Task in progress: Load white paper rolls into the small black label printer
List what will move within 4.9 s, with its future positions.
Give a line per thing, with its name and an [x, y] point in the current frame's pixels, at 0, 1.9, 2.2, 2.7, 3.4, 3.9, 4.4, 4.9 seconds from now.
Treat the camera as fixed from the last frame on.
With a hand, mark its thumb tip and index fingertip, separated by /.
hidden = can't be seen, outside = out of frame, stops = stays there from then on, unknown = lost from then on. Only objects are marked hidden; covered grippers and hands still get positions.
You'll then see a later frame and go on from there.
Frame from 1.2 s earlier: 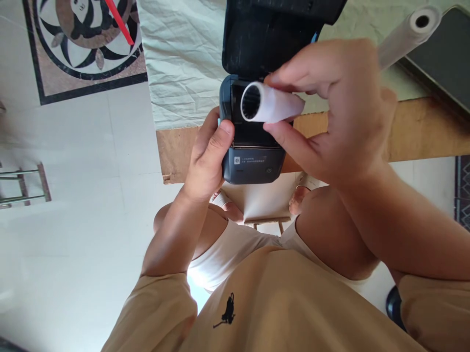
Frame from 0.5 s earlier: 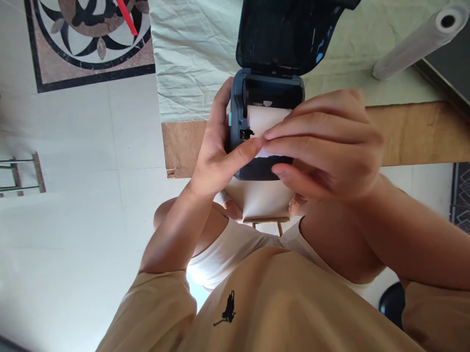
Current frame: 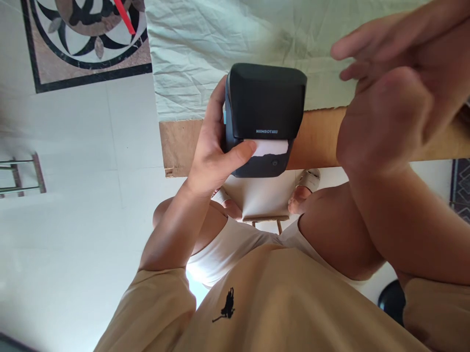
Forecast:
small black label printer: [264, 119] [268, 120] [273, 120] [281, 121] [268, 106] [269, 105] [273, 105] [274, 104]
thin paper roll with wide black core: [269, 148] [273, 110] [278, 115] [279, 132] [394, 57] [332, 79] stops
white paper roll with narrow core: [447, 15] [447, 15] [447, 15] [447, 15] [447, 15] [447, 15] [409, 45] [378, 74]
left hand: [253, 146]/[245, 87] [241, 111]/[259, 92] [245, 114]/[267, 93] [253, 122]/[274, 102] [232, 109]/[241, 80] [228, 113]/[239, 80] [231, 117]/[244, 80] [232, 111]/[246, 80]

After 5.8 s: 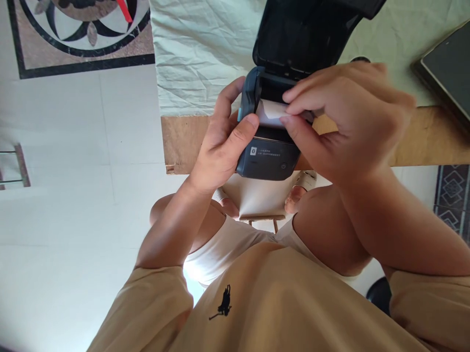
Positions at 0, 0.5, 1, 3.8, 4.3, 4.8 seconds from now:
small black label printer: [276, 112] [279, 113] [280, 118] [292, 112] [282, 104] [284, 99]
white paper roll with narrow core: [273, 113] [280, 125] [275, 153] [287, 121] [331, 109] [463, 39]
left hand: [248, 115]/[258, 84] [263, 159]/[255, 80] [247, 138]/[253, 79] [255, 106]/[280, 94] [248, 101]/[275, 94] [247, 95]/[269, 88]
right hand: [297, 123]/[295, 122] [322, 133]/[331, 100] [329, 114]/[330, 147] [312, 113]/[308, 100] [340, 133]/[330, 96] [399, 64]/[427, 39]

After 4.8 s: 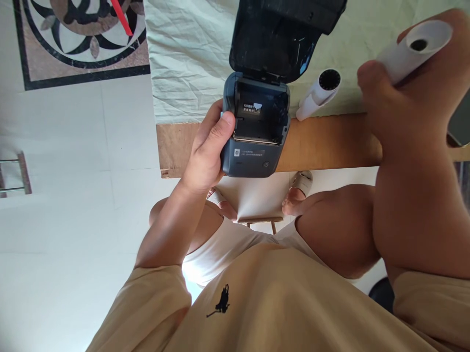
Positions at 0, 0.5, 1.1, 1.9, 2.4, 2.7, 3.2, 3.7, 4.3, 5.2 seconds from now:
small black label printer: [258, 110] [259, 109] [259, 107] [259, 108] [257, 110] [252, 112] [255, 112] [256, 123] [252, 122] [248, 120]
thin paper roll with wide black core: [318, 95] [318, 95] [318, 107] [282, 113] [258, 116] [252, 126] [257, 127] [254, 154] [250, 152] [244, 152]
white paper roll with narrow core: [411, 54] [374, 65] stops
left hand: [225, 107]/[246, 100] [226, 109]/[247, 101] [220, 110]/[247, 101] [224, 114]/[246, 102] [221, 121]/[245, 98] [219, 118]/[242, 107] [241, 164]/[231, 85] [237, 149]/[234, 93] [230, 128]/[233, 98] [206, 102]/[237, 104]
right hand: [364, 74]/[385, 53] [355, 99]/[367, 48] [300, 119]/[307, 95] unknown

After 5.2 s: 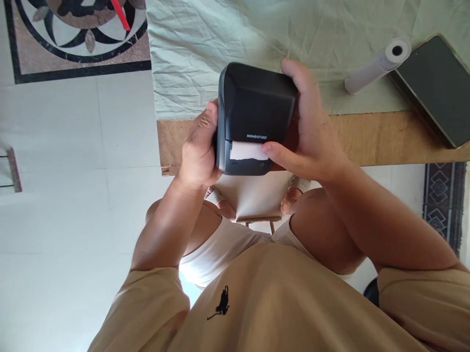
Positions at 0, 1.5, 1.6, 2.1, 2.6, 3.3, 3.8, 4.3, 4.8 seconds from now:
small black label printer: [254, 117] [258, 112] [259, 112] [260, 112] [259, 110] [264, 110] stops
thin paper roll with wide black core: [248, 151] [381, 63] [373, 59] [328, 86] [316, 92] stops
white paper roll with narrow core: [378, 66] [378, 66] [378, 66] [378, 66] [378, 66] [367, 77] [363, 77] [361, 84] [358, 85]
left hand: [212, 98]/[243, 101] [235, 107]/[252, 107] [234, 106]/[250, 106] [236, 107]/[250, 105] [236, 109]/[249, 102] [235, 113]/[253, 94] [233, 115]/[252, 97] [236, 112]/[254, 95] [230, 115]/[251, 97]
right hand: [264, 150]/[280, 64] [396, 64]/[359, 39] [376, 64]/[362, 41] [309, 110]/[328, 59] [377, 85]/[414, 19] [355, 98]/[372, 47] [357, 101]/[374, 40] [350, 93]/[355, 62] [353, 105]/[361, 48]

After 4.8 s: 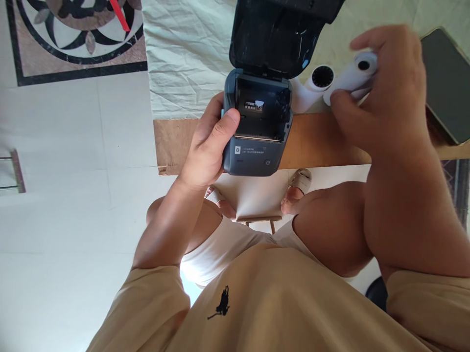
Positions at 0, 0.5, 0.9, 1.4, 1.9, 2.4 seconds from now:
small black label printer: [258, 108] [256, 115] [253, 112] [255, 112] [261, 123] [256, 122]
white paper roll with narrow core: [351, 78] [279, 97] [255, 120] [254, 126] [260, 152] [250, 156]
left hand: [223, 112]/[246, 94] [230, 114]/[245, 95] [223, 116]/[241, 113] [250, 154]/[233, 79] [247, 161]/[238, 84] [233, 134]/[240, 96]
right hand: [350, 101]/[358, 43] [282, 120]/[278, 80] [280, 130]/[273, 128] [286, 138]/[290, 132] [336, 83]/[322, 112] [268, 136]/[290, 159]

